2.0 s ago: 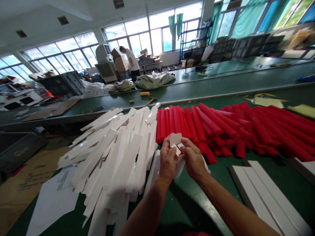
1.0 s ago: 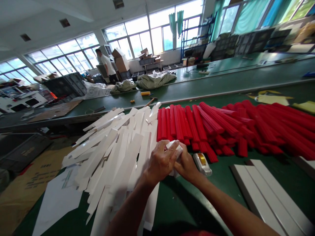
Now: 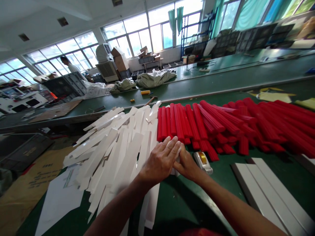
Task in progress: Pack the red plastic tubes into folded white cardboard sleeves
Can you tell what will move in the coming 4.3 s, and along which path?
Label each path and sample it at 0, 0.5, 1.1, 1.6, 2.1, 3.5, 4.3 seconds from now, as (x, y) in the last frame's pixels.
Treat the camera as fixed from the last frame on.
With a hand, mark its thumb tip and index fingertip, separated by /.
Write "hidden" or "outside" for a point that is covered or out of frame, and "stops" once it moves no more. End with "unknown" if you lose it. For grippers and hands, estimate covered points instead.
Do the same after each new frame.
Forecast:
white cardboard sleeve: (176, 164) (181, 163) (180, 163) (177, 165) (172, 163) (173, 161) (171, 158)
left hand: (175, 157)/(181, 144) (175, 158)/(183, 145) (174, 159)/(183, 147) (173, 160)/(181, 147) (173, 152)/(180, 143) (180, 154)/(182, 140) (173, 153)/(172, 134)
right hand: (171, 158)/(173, 148) (173, 163)/(173, 146) (206, 162)/(206, 165) (205, 169)/(212, 172) unknown

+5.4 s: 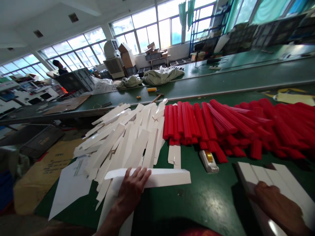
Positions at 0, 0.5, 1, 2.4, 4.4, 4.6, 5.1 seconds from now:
white cardboard sleeve: (150, 178) (188, 161) (172, 149) (193, 166) (204, 154) (202, 153) (201, 160)
left hand: (139, 181)/(152, 171) (181, 163)/(193, 155) (181, 141)/(163, 130) (212, 160)/(193, 142) (205, 145)/(203, 132) (201, 143)/(203, 132) (203, 149)/(205, 138)

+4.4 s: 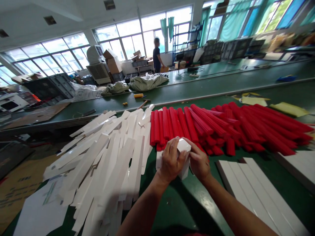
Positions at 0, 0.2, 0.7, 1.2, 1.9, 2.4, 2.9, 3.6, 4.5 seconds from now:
white cardboard sleeve: (184, 159) (182, 159) (181, 166) (182, 162) (181, 162) (181, 163) (183, 159) (188, 158) (191, 159)
left hand: (184, 151)/(181, 138) (180, 149)/(181, 137) (182, 154)/(184, 143) (180, 153)/(184, 142) (178, 153)/(182, 143) (179, 154)/(183, 144) (183, 152)/(186, 142) (188, 157)/(186, 142) (196, 163)/(191, 141)
right hand: (187, 152)/(182, 140) (176, 157)/(180, 139) (174, 157)/(176, 141) (198, 150)/(194, 146) (199, 167)/(201, 167) (198, 172)/(202, 177) (198, 152)/(200, 161) (187, 150)/(197, 159) (188, 171)/(190, 167)

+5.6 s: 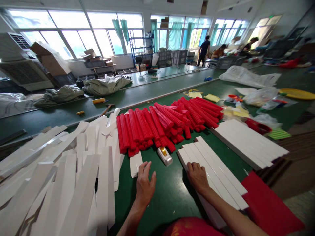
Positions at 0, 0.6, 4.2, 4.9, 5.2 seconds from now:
white cardboard sleeve: (205, 177) (215, 168) hidden hidden hidden
white cardboard sleeve: (199, 184) (206, 179) hidden hidden hidden
white cardboard sleeve: hidden hidden (131, 186) (118, 169) (119, 168)
white cardboard sleeve: (212, 174) (225, 165) hidden hidden hidden
white cardboard sleeve: (218, 172) (232, 164) hidden hidden hidden
white cardboard sleeve: (220, 165) (229, 161) hidden hidden hidden
left hand: (152, 171)/(151, 162) (156, 176)/(156, 169) (130, 175)/(117, 157) (127, 167)/(108, 159) (127, 169)/(101, 161)
right hand: (190, 168)/(189, 165) (199, 171)/(192, 157) (137, 208)/(126, 186) (138, 144)/(127, 138) (136, 137)/(131, 139)

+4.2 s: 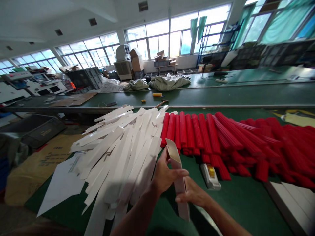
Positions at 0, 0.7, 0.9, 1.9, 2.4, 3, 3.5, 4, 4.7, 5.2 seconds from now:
white cardboard sleeve: (179, 180) (171, 158) (172, 158) (173, 149) (182, 154) (179, 159) (176, 153) (175, 155) (170, 163) (170, 167)
bundle of red plastic tubes: hidden hidden (184, 129) hidden hidden (183, 147) (177, 148) hidden hidden hidden
left hand: (188, 171)/(173, 148) (179, 161)/(165, 146) (178, 163)/(161, 144) (182, 156)/(168, 144) (193, 161)/(174, 145) (192, 163)/(170, 146) (183, 155)/(171, 142) (171, 145)/(170, 138) (172, 146)/(174, 139) (172, 150)/(175, 139)
right hand: (178, 202)/(170, 176) (186, 146)/(177, 136) (186, 140)/(180, 138) unknown

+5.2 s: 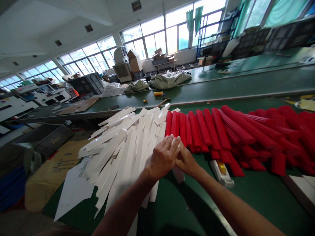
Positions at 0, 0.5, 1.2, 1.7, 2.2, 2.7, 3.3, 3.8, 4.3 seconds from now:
white cardboard sleeve: (178, 168) (181, 167) (186, 169) (185, 170) (184, 168) (189, 161) (190, 155) (192, 156) (188, 156)
left hand: (179, 149)/(181, 138) (181, 150)/(187, 141) (188, 156)/(195, 147) (187, 157)/(193, 148) (186, 156)/(190, 145) (193, 158)/(197, 150) (193, 154)/(195, 145) (193, 156)/(191, 142) (187, 161)/(192, 147)
right hand: (170, 156)/(170, 143) (175, 158)/(172, 143) (227, 173)/(228, 176) (227, 178)/(230, 180) (228, 185)/(232, 191) (219, 174)/(223, 184) (199, 149)/(203, 159) (192, 150)/(200, 156) (191, 151)/(196, 160)

